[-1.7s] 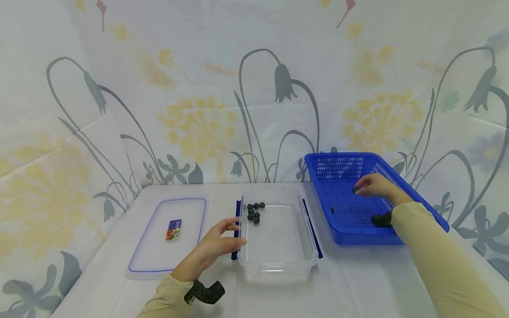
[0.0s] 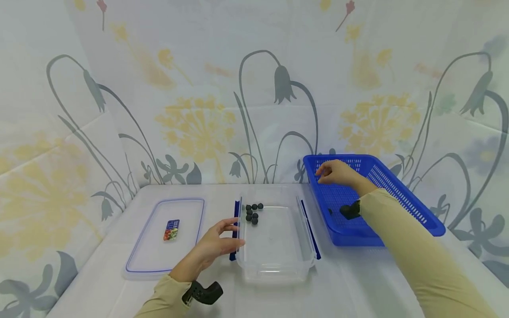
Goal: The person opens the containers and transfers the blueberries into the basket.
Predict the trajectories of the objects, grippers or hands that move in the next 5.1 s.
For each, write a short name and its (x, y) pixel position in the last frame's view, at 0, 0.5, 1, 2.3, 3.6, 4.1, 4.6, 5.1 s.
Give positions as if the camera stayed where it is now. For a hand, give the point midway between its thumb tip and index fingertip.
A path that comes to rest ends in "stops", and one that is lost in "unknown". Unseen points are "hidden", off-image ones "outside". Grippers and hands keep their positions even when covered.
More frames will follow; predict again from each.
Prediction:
dark blueberry: (254, 221) (254, 221) (254, 221) (255, 220) (289, 185) (324, 185) (346, 191) (338, 207)
right hand: (319, 179) (299, 180) (277, 188) (259, 221) (292, 186) (326, 187) (347, 192) (355, 195)

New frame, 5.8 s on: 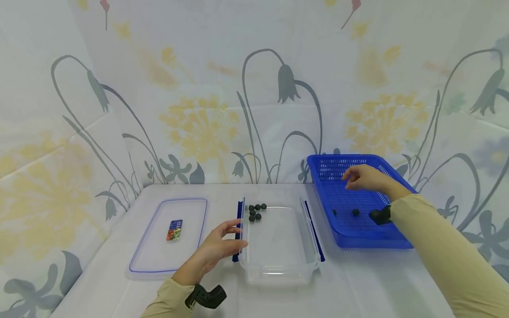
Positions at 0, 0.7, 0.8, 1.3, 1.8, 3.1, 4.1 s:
right hand: (345, 184) (320, 183) (317, 184) (299, 185) (280, 194) (263, 217) (264, 210)

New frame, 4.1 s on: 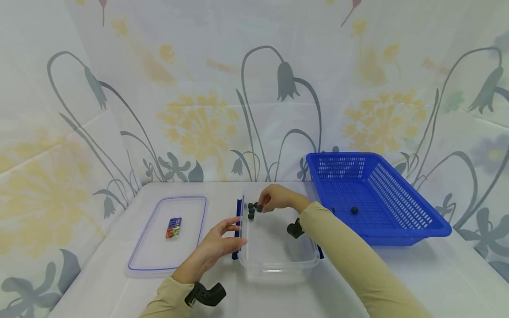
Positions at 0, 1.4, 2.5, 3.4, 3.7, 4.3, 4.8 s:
dark blueberry: (259, 208) (327, 183) (355, 199) (335, 181) stops
right hand: (264, 209) (330, 185) (357, 197) (339, 185) (328, 184) (306, 184) (285, 192)

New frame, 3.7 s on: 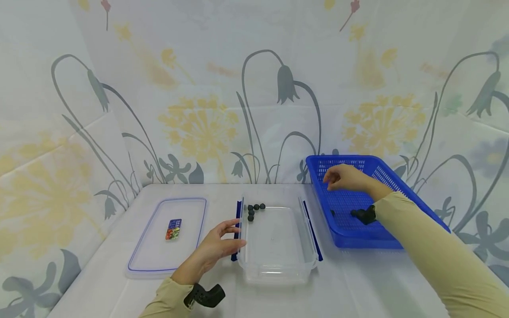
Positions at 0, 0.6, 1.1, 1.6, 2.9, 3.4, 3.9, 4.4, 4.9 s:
dark blueberry: (251, 218) (251, 218) (251, 218) (251, 218) (253, 220) (254, 204) (282, 182) (323, 179) (349, 186)
right hand: (328, 186) (306, 186) (284, 194) (262, 205) (256, 221) (257, 206) (285, 183) (325, 180) (350, 189)

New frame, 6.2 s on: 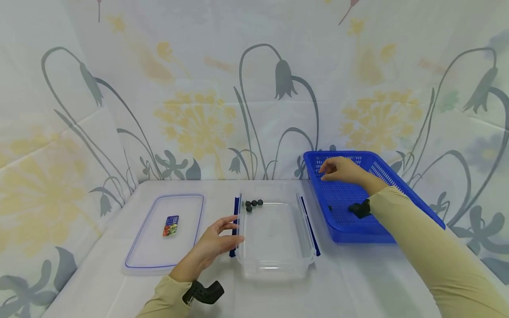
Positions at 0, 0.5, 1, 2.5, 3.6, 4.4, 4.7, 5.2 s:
dark blueberry: (249, 208) (249, 208) (249, 208) (247, 211) (287, 175) (339, 179) (349, 184) (323, 179)
right hand: (322, 176) (290, 179) (259, 194) (251, 212) (291, 176) (342, 183) (350, 187) (354, 184)

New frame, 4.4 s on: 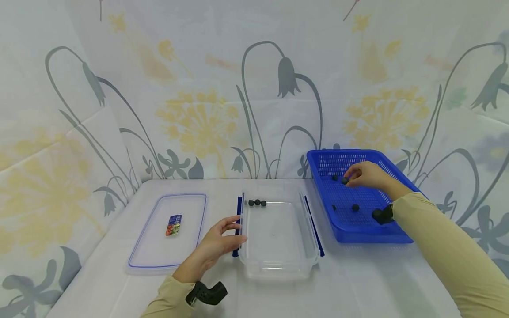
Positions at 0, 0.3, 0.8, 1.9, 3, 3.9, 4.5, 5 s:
dark blueberry: (344, 180) (355, 185) (328, 180) stops
dark blueberry: (263, 203) (263, 203) (263, 203) (263, 203) (263, 203) (264, 203) (264, 212) (250, 233)
right hand: (346, 183) (355, 187) (359, 183) (305, 175) (267, 187) (267, 204) (268, 205) (256, 230)

